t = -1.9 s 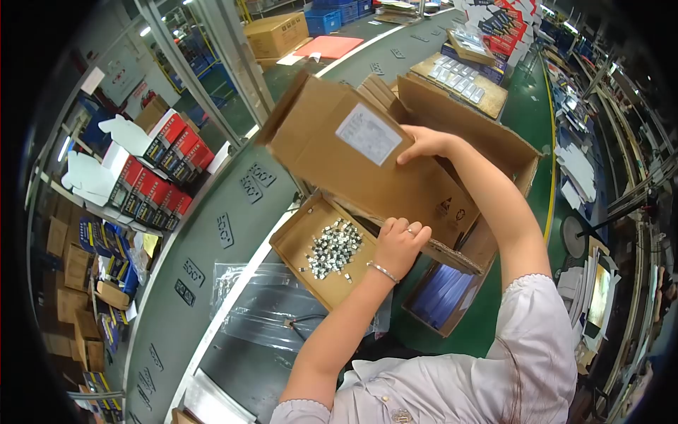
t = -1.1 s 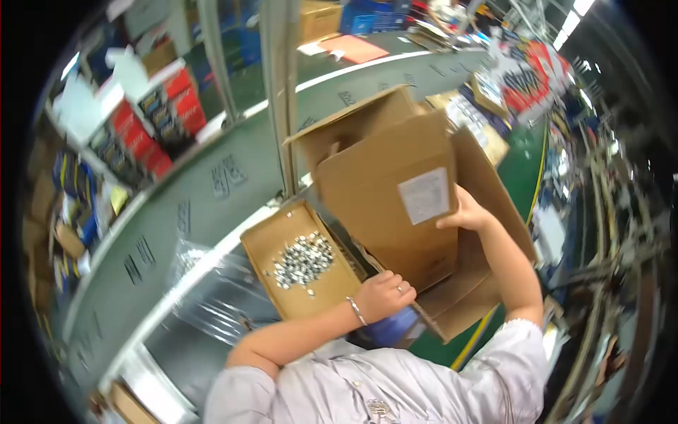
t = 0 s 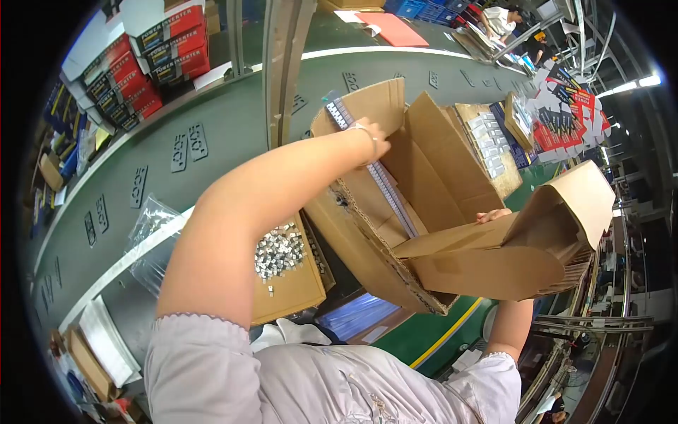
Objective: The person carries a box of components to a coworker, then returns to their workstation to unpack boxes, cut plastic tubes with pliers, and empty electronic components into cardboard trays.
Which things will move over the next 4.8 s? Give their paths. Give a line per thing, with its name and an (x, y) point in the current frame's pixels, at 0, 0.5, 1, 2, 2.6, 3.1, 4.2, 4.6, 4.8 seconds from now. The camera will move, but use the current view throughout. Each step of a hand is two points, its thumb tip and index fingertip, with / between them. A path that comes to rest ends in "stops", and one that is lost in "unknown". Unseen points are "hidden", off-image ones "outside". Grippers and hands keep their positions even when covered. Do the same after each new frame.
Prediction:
long cardboard box with white label: (509, 244) (508, 229) (433, 150) (413, 110) stops
long clear plastic component tube: (376, 175) (309, 93) (172, 240) outside outside outside outside (200, 412) (182, 376)
black-handled pliers: (180, 307) (180, 307) (180, 307) (180, 307) (180, 307) (180, 307) (180, 307) (180, 307) (194, 317)
left hand: (366, 169)/(377, 153) (304, 122)/(311, 114) (123, 372)/(136, 352) outside outside outside outside outside (191, 411)/(191, 410)
right hand: (515, 232)/(497, 221) (495, 231)/(491, 209) (463, 180)/(450, 154) outside/(201, 418) outside outside outside (195, 423)/(188, 412) (205, 316)/(207, 294)

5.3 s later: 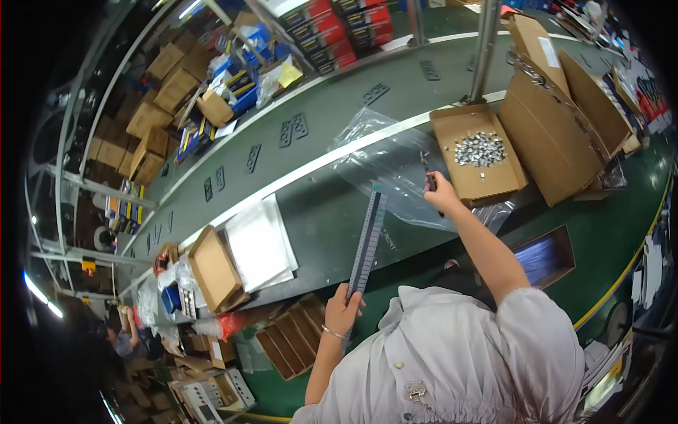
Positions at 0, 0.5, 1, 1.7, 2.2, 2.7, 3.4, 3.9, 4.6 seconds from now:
long cardboard box with white label: (542, 58) (542, 58) (542, 58) (542, 58) (542, 58) (542, 58) (542, 58) (542, 58) (514, 85)
long clear plastic component tube: (366, 249) (444, 200) (463, 196) (386, 166) (361, 96) (376, 75) (562, 213) hidden hidden
black-handled pliers: (429, 175) (504, 159) (520, 159) (548, 272) (543, 268) (546, 268) (552, 273) (520, 340) (549, 253)
left hand: (360, 291)/(358, 293) (415, 240)/(409, 239) (434, 232)/(427, 229) (404, 166)/(394, 157) (384, 115)/(392, 101) (401, 96)/(412, 86) (545, 216)/(552, 201) (552, 255)/(557, 236) (493, 39)/(490, 46)
right hand: (425, 199)/(428, 189) (508, 185)/(518, 161) (523, 180)/(529, 163) (540, 271)/(543, 272) (539, 272)/(548, 271) (539, 273)/(546, 276) (547, 272)/(555, 279) (519, 336)/(519, 338) (542, 262)/(546, 253)

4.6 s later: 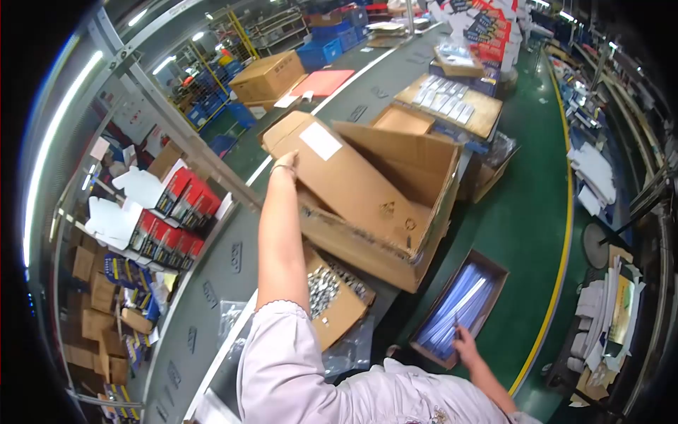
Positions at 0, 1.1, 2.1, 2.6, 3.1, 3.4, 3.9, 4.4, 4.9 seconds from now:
long cardboard box with white label: (344, 180) (372, 141) (160, 378) (178, 383) (195, 383) (198, 397) (193, 380) (191, 377) (194, 396)
large open cardboard carton: (381, 207) (381, 207) (381, 207) (381, 207) (381, 207) (381, 207) (378, 193) (373, 196) (386, 193)
black-handled pliers: (458, 329) (408, 293) (401, 285) (370, 266) (377, 279) stops
black-handled pliers: hidden hidden hidden hidden hidden hidden (416, 238) (406, 235) (432, 224)
left hand: (298, 151)/(301, 158) (349, 138)/(306, 115) unknown
right hand: (452, 345)/(455, 329) (410, 309)/(415, 285) (403, 298)/(404, 272) (370, 276)/(371, 258) (383, 180)/(380, 178) (413, 222)/(411, 221) (425, 255)/(425, 251) (411, 260)/(400, 257) (423, 246)/(419, 243)

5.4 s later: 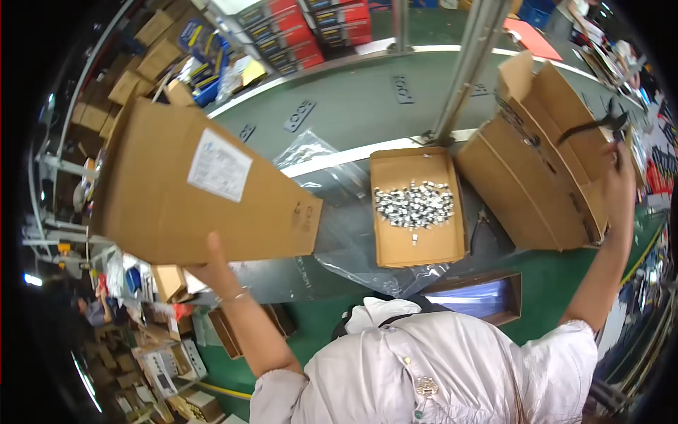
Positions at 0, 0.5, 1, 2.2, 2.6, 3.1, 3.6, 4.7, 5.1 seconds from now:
long cardboard box with white label: (212, 191) (209, 254) (182, 264) (205, 299) (220, 292) (208, 318) (216, 267) (203, 273) (203, 273)
black-handled pliers: (604, 125) (361, 230) hidden hidden hidden hidden (376, 233) stops
empty shallow cardboard tray: (169, 281) (169, 281) (169, 281) (169, 281) (169, 281) (169, 281) (169, 281) (150, 252) (300, 220)
left hand: (206, 234)/(172, 232) (213, 292)/(181, 289) (212, 300)/(182, 274) (222, 318)/(188, 287) (250, 298)/(225, 274) (224, 334)/(198, 303) (214, 274)/(209, 260) (173, 279)/(172, 278) (243, 281)/(237, 273)
right hand: (601, 155)/(599, 148) (368, 234)/(368, 226) (186, 306)/(172, 294) (196, 304)/(178, 309) (173, 326)/(179, 307) (195, 318)/(184, 306) (200, 208)/(191, 207) (251, 271)/(248, 260) (314, 246)/(325, 229)

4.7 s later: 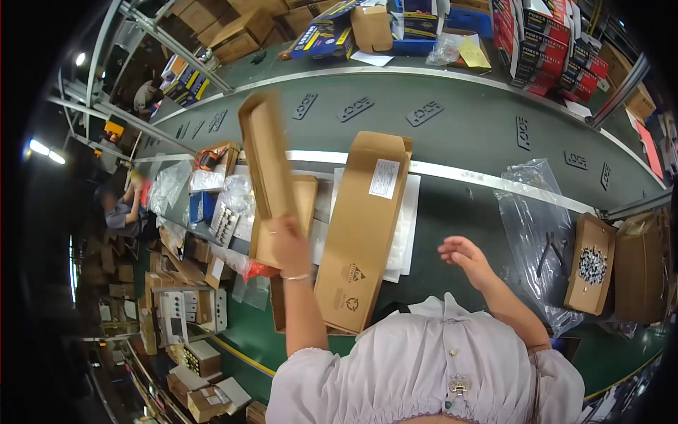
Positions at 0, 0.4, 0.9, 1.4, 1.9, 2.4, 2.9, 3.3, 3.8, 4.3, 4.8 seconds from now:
long cardboard box with white label: (362, 233) (362, 233) (359, 231) (350, 230) (348, 207) (387, 200) (386, 212) (388, 218) (346, 229) (336, 222) (341, 214)
empty shallow cardboard tray: (268, 164) (491, 213) (509, 244) stops
left hand: (299, 220)/(295, 219) (435, 262)/(432, 250) (318, 312)/(334, 303) (280, 302)/(286, 294) (274, 160)/(275, 165) (352, 134)/(343, 129) (370, 261)/(356, 251) (379, 271)/(380, 269) (331, 264)/(339, 262) (328, 289)/(323, 287) (349, 288)/(330, 279)
right hand: (453, 254)/(448, 237) (510, 248)/(519, 234) (421, 168)/(425, 157) (437, 163)/(437, 155) (436, 271)/(440, 255) (411, 295)/(410, 283) (444, 301)/(440, 310) (425, 295)/(423, 299) (378, 289)/(371, 275) (346, 284)/(356, 281) (352, 292)/(360, 288)

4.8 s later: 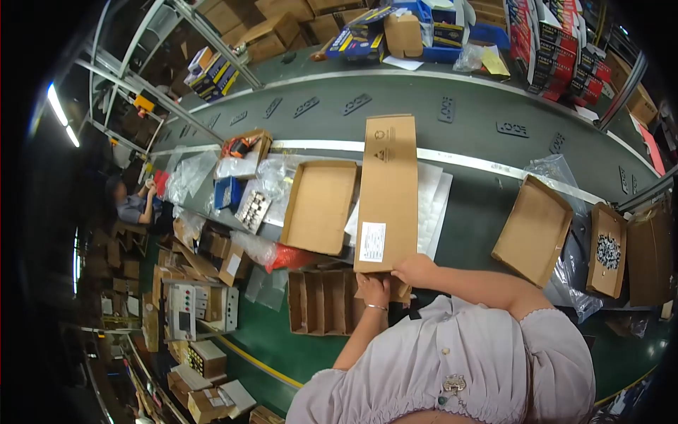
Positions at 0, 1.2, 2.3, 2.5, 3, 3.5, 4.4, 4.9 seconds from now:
long cardboard box with white label: (388, 196) (391, 197) (389, 202) (388, 206) (390, 209) (389, 208) (383, 220) (383, 220)
left hand: (385, 276)/(367, 267) (383, 282)/(364, 272) (385, 274)/(364, 270) (383, 274)/(364, 272) (382, 282)/(367, 277) (379, 280)/(366, 276) (370, 293)/(362, 289) (374, 287)/(361, 282)
right hand: (395, 274)/(402, 271) (396, 277)/(403, 273) (398, 280)/(404, 276) (396, 283)/(403, 278) (400, 281)/(405, 277) (401, 277)/(405, 272) (404, 308)/(402, 304) (389, 284)/(382, 276)

